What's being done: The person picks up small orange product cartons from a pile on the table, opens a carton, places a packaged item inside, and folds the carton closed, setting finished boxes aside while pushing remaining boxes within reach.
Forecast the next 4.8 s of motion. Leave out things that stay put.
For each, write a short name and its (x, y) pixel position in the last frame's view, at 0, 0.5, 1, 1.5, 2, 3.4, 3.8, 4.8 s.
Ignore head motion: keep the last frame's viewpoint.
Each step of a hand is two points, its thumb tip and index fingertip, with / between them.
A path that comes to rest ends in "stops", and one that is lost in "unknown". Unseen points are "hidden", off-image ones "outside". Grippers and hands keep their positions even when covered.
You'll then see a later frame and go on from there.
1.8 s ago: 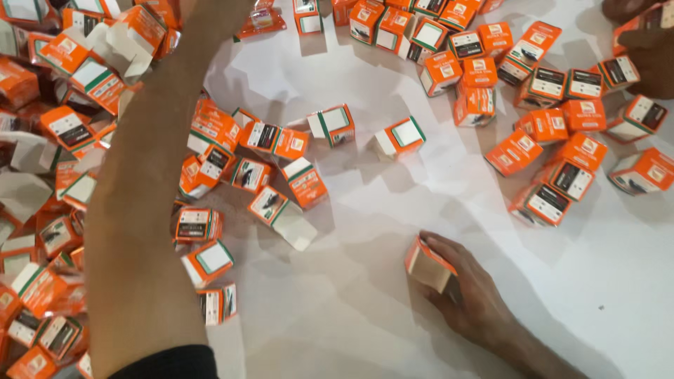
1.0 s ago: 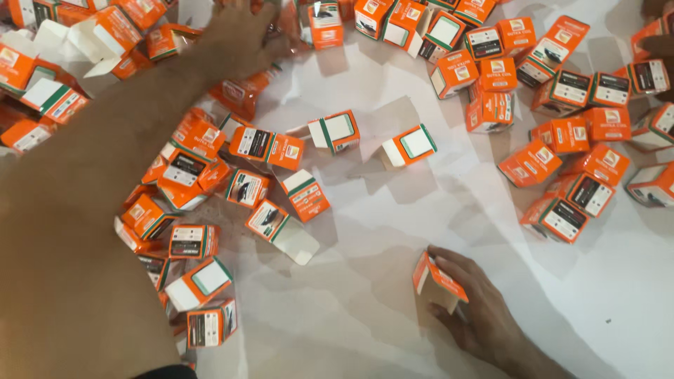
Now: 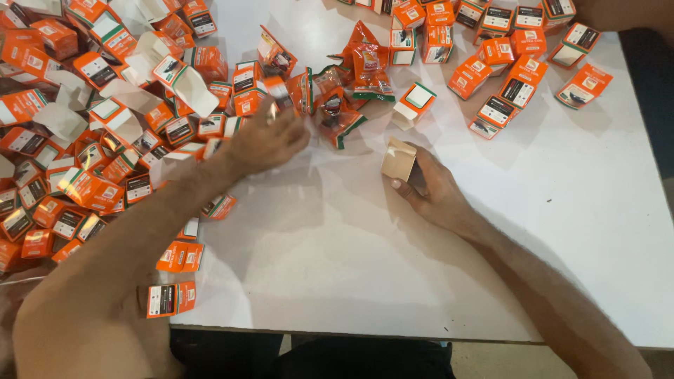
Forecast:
small orange carton: (399, 162) (387, 166) (391, 177) (387, 164) (391, 168) (392, 175) (397, 180) (478, 94)
small orange carton: (414, 102) (414, 102) (414, 102) (414, 102) (414, 102) (414, 102) (414, 102) (409, 162)
orange and green plastic pouch: (339, 118) (333, 111) (366, 158) (388, 170) (394, 173) hidden hidden hidden
pile of orange cartons: (111, 137) (163, 148) stops
left hand: (291, 130)/(293, 123) (336, 145)/(356, 117) (355, 172)/(367, 158) (390, 178)/(389, 165) (389, 167)/(389, 153) (390, 191)/(393, 172) (389, 195)/(389, 187) (353, 114)/(371, 93)
right hand: (393, 179)/(402, 146) (390, 189)/(397, 154) (390, 198)/(393, 161) (391, 198)/(393, 162) (394, 196)/(408, 154) (396, 195)/(410, 172) (397, 199)/(401, 187) (400, 179)/(412, 144)

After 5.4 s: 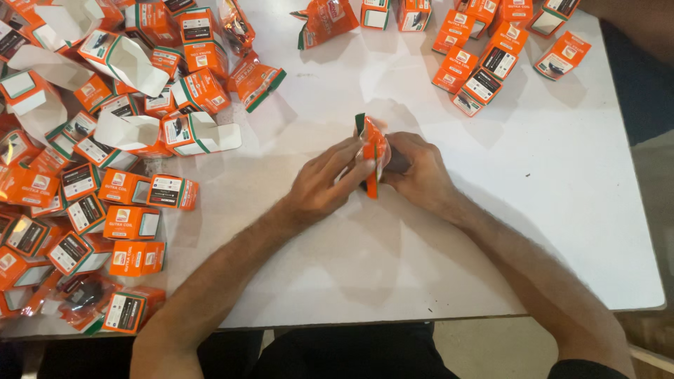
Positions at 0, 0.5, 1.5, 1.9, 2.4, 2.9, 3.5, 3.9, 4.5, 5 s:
small orange carton: (388, 158) (376, 149) (366, 148) (368, 152) (372, 149) (371, 150) (430, 75) stops
small orange carton: (192, 134) (192, 134) (192, 134) (192, 134) (192, 134) (192, 134) (191, 130) (328, 153) (364, 161) (372, 165)
orange and green plastic pouch: (255, 81) (255, 81) (255, 81) (255, 81) (255, 81) (255, 81) (255, 81) (255, 81) (307, 113) (359, 168)
left hand: (360, 167)/(370, 158) (376, 148)/(375, 135) (359, 136)/(362, 139) (365, 166)/(375, 142) (371, 165)/(367, 155) (369, 168)/(366, 162) (229, 143)/(227, 104) (325, 169)/(316, 127) (292, 118)/(310, 97) (353, 170)/(342, 177)
right hand: (377, 175)/(379, 138) (372, 176)/(380, 134) (379, 167)/(373, 139) (380, 167)/(385, 144) (376, 166)/(384, 140) (377, 167)/(383, 160) (405, 127)/(419, 97) (361, 191)/(360, 152) (365, 179)/(369, 136) (372, 181)/(369, 140)

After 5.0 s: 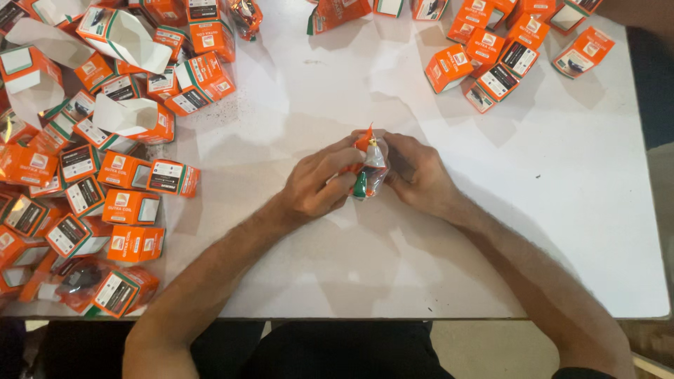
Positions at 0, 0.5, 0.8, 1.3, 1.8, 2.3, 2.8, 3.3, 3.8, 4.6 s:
small orange carton: (381, 160) (378, 158) (376, 152) (365, 143) (363, 150) (367, 159) (366, 164) (428, 86) stops
small orange carton: (137, 118) (137, 118) (137, 118) (137, 118) (137, 118) (137, 118) (137, 118) (259, 140) (374, 161) (373, 150)
orange and green plastic pouch: (369, 163) (368, 159) (375, 150) (365, 147) (364, 155) hidden hidden hidden hidden hidden
orange and green plastic pouch: (244, 17) (244, 17) (244, 17) (244, 17) (244, 17) (244, 17) (244, 17) (244, 17) (244, 17) (344, 95)
left hand: (362, 164)/(351, 171) (363, 175)/(375, 149) (372, 150)/(367, 133) (366, 139)/(354, 140) (354, 145)/(360, 147) (366, 177)/(370, 157) (360, 179)/(354, 174) (190, 103)/(159, 67) (354, 129)/(367, 90) (331, 116)/(335, 86)
right hand: (380, 175)/(379, 133) (376, 181)/(379, 131) (372, 176)/(380, 126) (372, 176)/(387, 124) (371, 178)/(370, 156) (378, 177)/(392, 151) (374, 178)/(380, 160) (408, 130)/(436, 93) (368, 181)/(380, 126) (370, 178)/(372, 142)

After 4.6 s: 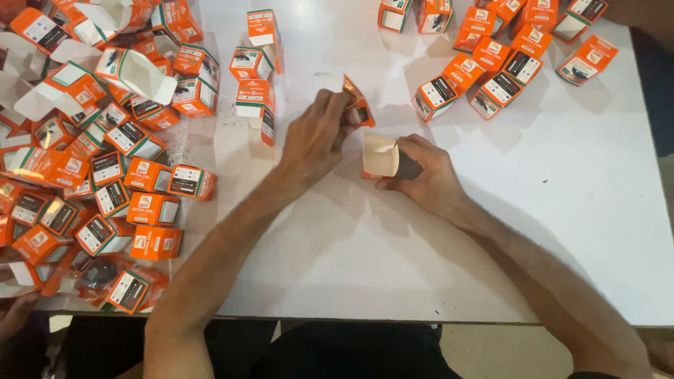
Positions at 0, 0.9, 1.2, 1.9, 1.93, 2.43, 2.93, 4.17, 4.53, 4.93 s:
small orange carton: (382, 157) (392, 153) (385, 151) (376, 149) (377, 148) (383, 154) (384, 152) (427, 87) (420, 90) (453, 111)
orange and green plastic pouch: (355, 105) (392, 156) (382, 151) (377, 152) (377, 152) hidden hidden hidden hidden hidden
pile of orange cartons: (95, 126) (95, 126) (95, 126) (95, 126) (95, 126) (95, 126) (95, 126) (95, 126) (95, 126) (47, 75)
left hand: (343, 126)/(347, 98) (390, 156)/(388, 153) (379, 146)/(359, 123) (364, 140)/(375, 145) (367, 140)/(374, 147) (376, 174)/(385, 146) (381, 173)/(379, 161) (260, 20)/outside outside outside
right hand: (381, 185)/(382, 151) (382, 181)/(385, 145) (380, 182)/(384, 144) (388, 174)/(387, 140) (387, 176)/(386, 140) (389, 172)/(400, 143) (386, 172)/(405, 140) (419, 121)/(435, 81) (429, 129)/(450, 87) (456, 151)/(489, 122)

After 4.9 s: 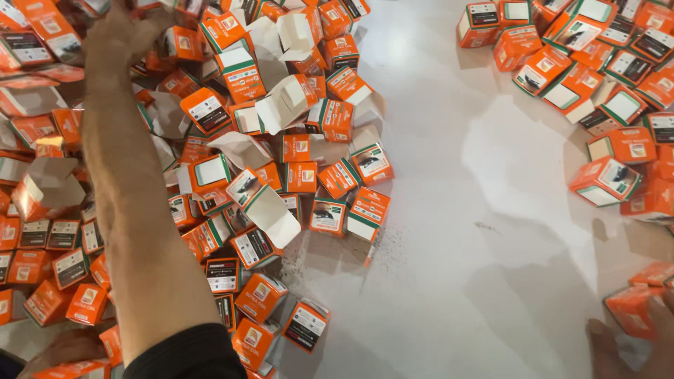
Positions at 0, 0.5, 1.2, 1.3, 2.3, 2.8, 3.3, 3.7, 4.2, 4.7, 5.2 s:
small orange carton: (635, 308) (614, 280) hidden hidden hidden hidden hidden hidden hidden hidden hidden
small orange carton: hidden hidden hidden hidden (569, 212) (544, 220) (528, 330) (551, 339) (519, 333) (539, 325) (525, 346)
orange and green plastic pouch: hidden hidden hidden hidden hidden (481, 129) (497, 188) (488, 163) (535, 167) outside outside
pile of orange cartons: (211, 168) (269, 155) (231, 201) stops
left hand: (181, 15)/outside (331, 57)/(329, 14) outside outside unknown
right hand: (590, 316)/(652, 306) (575, 283)/(640, 264) (544, 272)/(583, 231) (539, 268)/(572, 226) (474, 240)/(507, 201) (473, 253)/(494, 226) (512, 348)/(528, 339) (512, 342)/(604, 302) (531, 350)/(528, 322) (508, 352)/(531, 318) (489, 353)/(502, 314)

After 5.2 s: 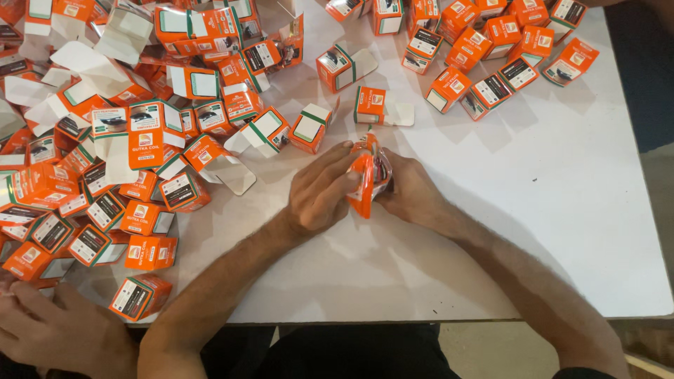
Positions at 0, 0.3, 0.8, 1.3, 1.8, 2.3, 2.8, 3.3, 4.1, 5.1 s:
small orange carton: (383, 174) (383, 172) (371, 167) (366, 162) (370, 167) (370, 169) (437, 126) (472, 114) stops
small orange carton: (370, 105) (370, 105) (370, 105) (370, 105) (370, 105) (370, 105) (370, 105) (431, 132) (385, 165) (368, 178)
orange and green plastic pouch: (368, 175) (369, 171) (367, 166) (359, 157) hidden hidden hidden hidden hidden hidden
orange and green plastic pouch: hidden hidden hidden hidden hidden hidden hidden (326, 60) (326, 41) (364, 178)
left hand: (356, 174)/(350, 169) (367, 186)/(370, 162) (364, 168)/(353, 140) (361, 164)/(362, 155) (367, 159)/(365, 150) (367, 188)/(367, 174) (378, 152)/(383, 124) (392, 172)/(412, 134) (345, 80)/(333, 48) (367, 189)/(357, 165)
right hand: (366, 194)/(364, 160) (374, 192)/(378, 169) (367, 192)/(372, 156) (375, 193)/(373, 159) (371, 190)/(381, 169) (374, 190)/(381, 161) (439, 151)/(444, 133) (419, 147)/(425, 125) (384, 192)/(390, 152) (376, 206)/(380, 166)

